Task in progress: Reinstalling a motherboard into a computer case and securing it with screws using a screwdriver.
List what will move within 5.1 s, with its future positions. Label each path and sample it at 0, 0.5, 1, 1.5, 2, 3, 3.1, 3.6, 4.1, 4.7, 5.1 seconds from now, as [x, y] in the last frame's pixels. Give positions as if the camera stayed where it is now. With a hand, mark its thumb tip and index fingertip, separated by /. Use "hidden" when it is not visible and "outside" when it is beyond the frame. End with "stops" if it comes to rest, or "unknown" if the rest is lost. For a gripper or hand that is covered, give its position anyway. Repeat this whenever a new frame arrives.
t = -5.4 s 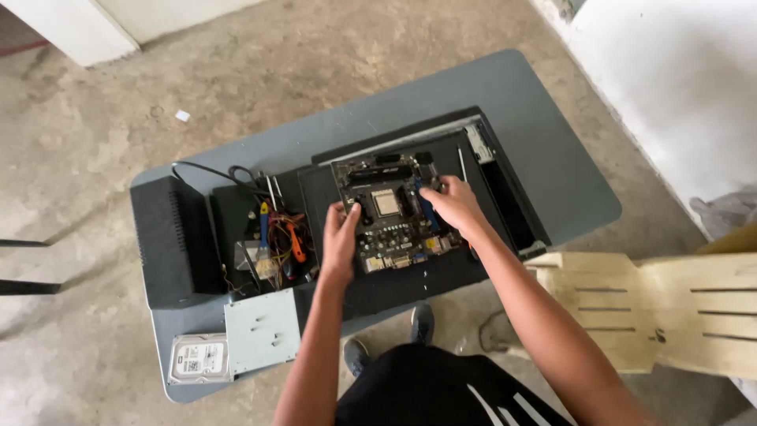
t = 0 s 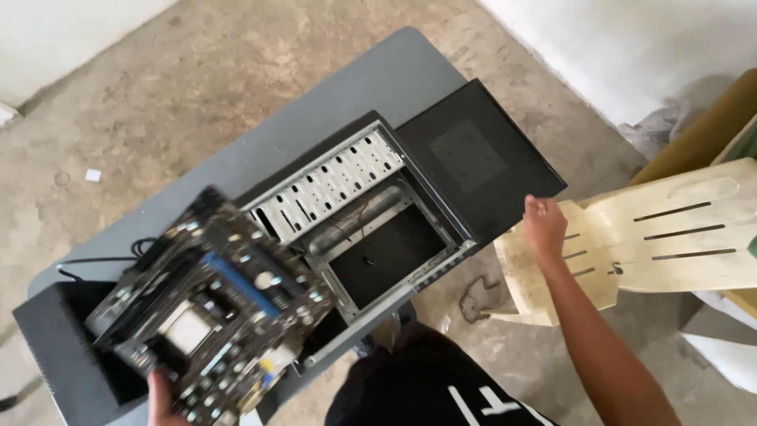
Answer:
black motherboard: [211, 314] [309, 269] [382, 209] [429, 185] [381, 221] [366, 249] [365, 249] [369, 249] [371, 248] [371, 249] [380, 245]
left hand: [224, 373]/[168, 351] [246, 298]/[268, 286] [325, 252]/[335, 251] [358, 229]/[352, 224] [332, 245]/[310, 236] [304, 238]/[324, 237] [306, 241]/[327, 241] [312, 246]/[325, 248] [312, 230]/[318, 245] [312, 237]/[316, 242] [320, 224]/[333, 241]
right hand: [527, 198]/[529, 209] [360, 226]/[362, 222] [419, 171]/[426, 190] [467, 173]/[476, 185] [408, 197]/[422, 204] [387, 219]/[400, 217] [390, 220]/[405, 218] [390, 222]/[411, 219] [389, 219]/[397, 207] [369, 199]/[398, 202] [398, 178]/[404, 203]

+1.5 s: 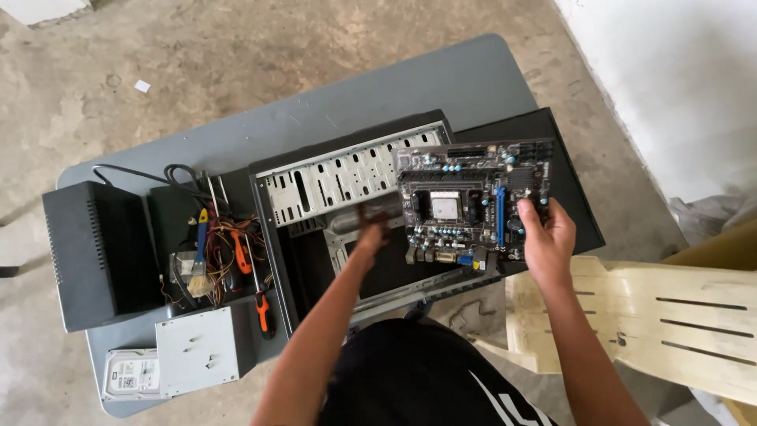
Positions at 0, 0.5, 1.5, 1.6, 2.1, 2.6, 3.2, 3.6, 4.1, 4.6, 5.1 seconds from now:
black motherboard: [473, 204] [413, 223] [386, 243] [385, 243] [387, 244] [390, 244] [389, 244] [399, 243] [402, 247] [390, 245] [389, 244]
left hand: [382, 220]/[377, 212] [353, 228]/[333, 212] [329, 213]/[348, 218] [330, 216]/[349, 222] [334, 223]/[345, 228] [340, 208]/[339, 223] [337, 214]/[337, 219] [349, 204]/[355, 224] [347, 206]/[355, 213] [347, 223]/[336, 206] [354, 210]/[353, 207]
right hand: [517, 204]/[521, 219] [448, 208]/[460, 219] [419, 223]/[430, 223] [421, 223]/[434, 226] [418, 224]/[437, 227] [418, 222]/[428, 211] [405, 196]/[430, 207] [439, 184]/[435, 209] [441, 186]/[436, 210] [421, 179]/[424, 197] [424, 182]/[427, 201]

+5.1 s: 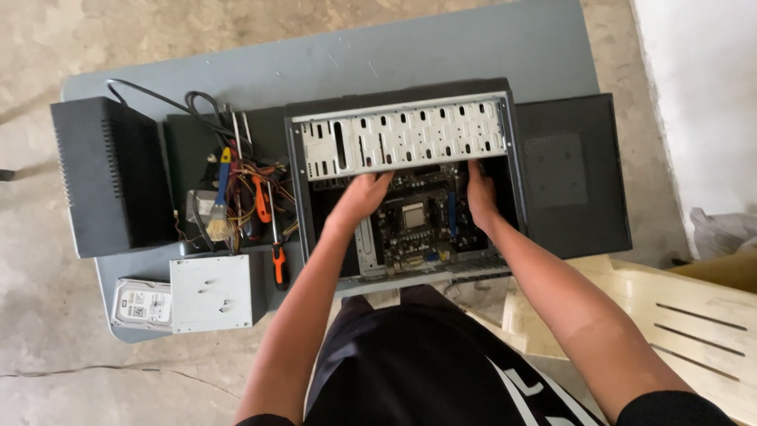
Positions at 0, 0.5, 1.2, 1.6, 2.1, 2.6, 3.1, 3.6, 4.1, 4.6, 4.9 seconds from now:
black motherboard: [422, 219] [422, 219] [415, 219] [409, 219] [414, 222] [409, 223] [416, 222] [414, 220] [413, 217] [405, 226] [404, 226]
left hand: [394, 178]/[391, 174] [404, 172]/[400, 160] [354, 207]/[357, 201] [366, 208]/[359, 203] [336, 193]/[334, 186] [333, 207]/[337, 206] [339, 203]/[344, 204] [354, 190]/[365, 195] [339, 197]/[350, 198] [375, 221]/[354, 211] [373, 227]/[356, 214]
right hand: [471, 159]/[465, 178] [462, 155]/[460, 174] [453, 157]/[454, 187] [446, 159]/[448, 191] [449, 161]/[448, 192] [442, 160]/[444, 192] [450, 161]/[451, 192] [448, 157]/[449, 186] [453, 158]/[450, 187] [428, 177]/[441, 200] [424, 191]/[448, 209]

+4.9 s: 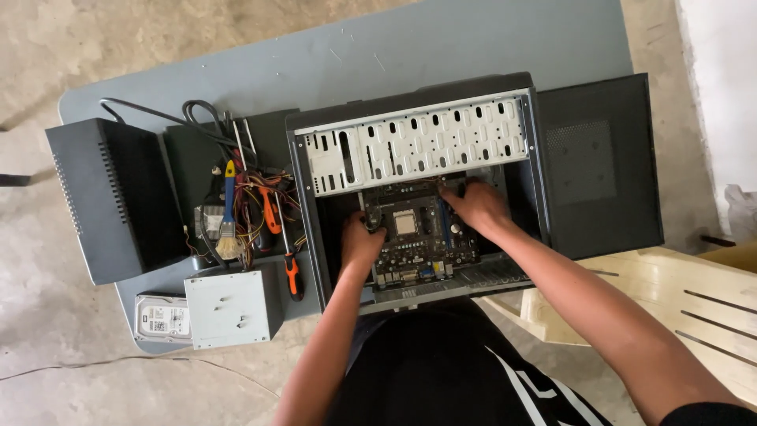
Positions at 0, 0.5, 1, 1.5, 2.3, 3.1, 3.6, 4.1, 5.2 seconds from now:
left hand: [385, 231]/[367, 218] [387, 232]/[372, 226] [388, 231]/[371, 222] [389, 232]/[369, 222] [390, 237]/[369, 226] [363, 218]/[366, 218] [368, 223]/[366, 221] [468, 277]/[443, 241] [330, 320]/[342, 305]
right hand: [438, 196]/[464, 211] [437, 210]/[469, 206] [437, 215]/[473, 193] [438, 220]/[471, 196] [440, 226]/[474, 213] [440, 217]/[465, 189] [446, 216]/[473, 197] [551, 170]/[554, 163] [330, 345]/[321, 303]

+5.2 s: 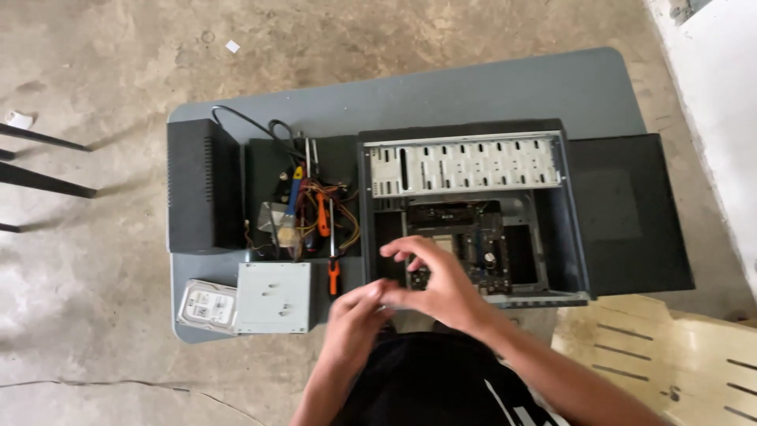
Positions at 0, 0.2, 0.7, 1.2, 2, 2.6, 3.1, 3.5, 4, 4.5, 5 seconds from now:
long screwdriver with orange and black handle: [334, 259] [334, 259] [333, 248] [383, 243] [480, 277] [483, 275] [481, 276] [477, 276] [496, 250] [503, 248] [512, 252]
small metal screw: hidden hidden hidden hidden [413, 207] [415, 205] [413, 206] [413, 206] [422, 185] [432, 186] [434, 192]
left hand: [379, 292]/[389, 283] [270, 309]/[279, 301] [250, 324]/[256, 314] [328, 227]/[331, 218] [408, 203]/[417, 198] [408, 202]/[417, 197] [406, 204]/[415, 200] [407, 203]/[418, 198] [413, 212]/[413, 186] [422, 182]/[434, 175] [427, 185]/[439, 182]
right hand: [386, 296]/[383, 256] [345, 286]/[340, 290] [328, 281]/[332, 276] [414, 278]/[409, 247] [487, 299]/[485, 285] [490, 300]/[488, 283] [491, 301]/[484, 288] [489, 295]/[486, 293] [514, 273]/[510, 260] [519, 266]/[515, 255] [527, 275]/[525, 261]

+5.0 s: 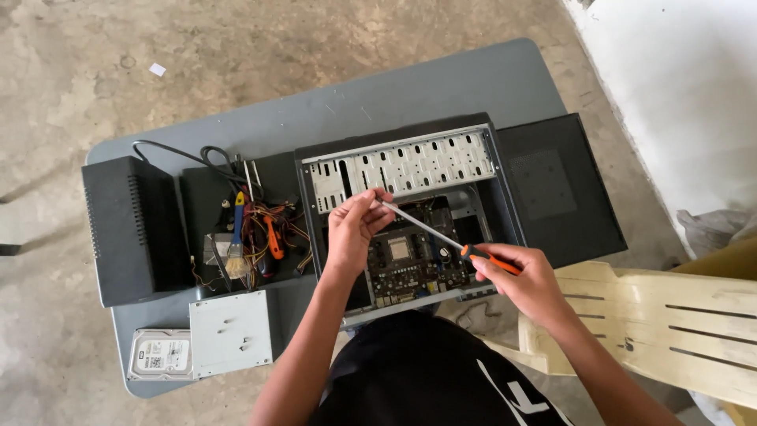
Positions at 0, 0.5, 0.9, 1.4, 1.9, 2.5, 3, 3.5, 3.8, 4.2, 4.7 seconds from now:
long screwdriver with orange and black handle: [458, 247] [453, 248] [456, 253] [461, 254] [459, 257] [462, 249] [455, 255] [461, 231] [414, 219] [382, 219] [377, 222]
small metal screw: [377, 200] [371, 200] [370, 207] [373, 206] [371, 221] [369, 199] [372, 196] [371, 198] hidden hidden hidden
left hand: [369, 195]/[380, 190] [362, 198]/[374, 191] [359, 201]/[371, 196] [365, 203]/[377, 199] [374, 208]/[378, 213] [361, 195]/[376, 190] [363, 193]/[376, 185] [349, 221]/[352, 207] [350, 222]/[351, 226] [358, 232]/[364, 228] [372, 242]/[368, 230]
right hand: [474, 267]/[471, 254] [470, 265]/[467, 253] [469, 272]/[470, 259] [475, 274]/[474, 259] [477, 271]/[473, 254] [475, 267]/[478, 247] [473, 265]/[461, 259] [476, 253]/[476, 231] [426, 226]/[438, 224] [394, 214]/[403, 216] [390, 215]/[398, 220]

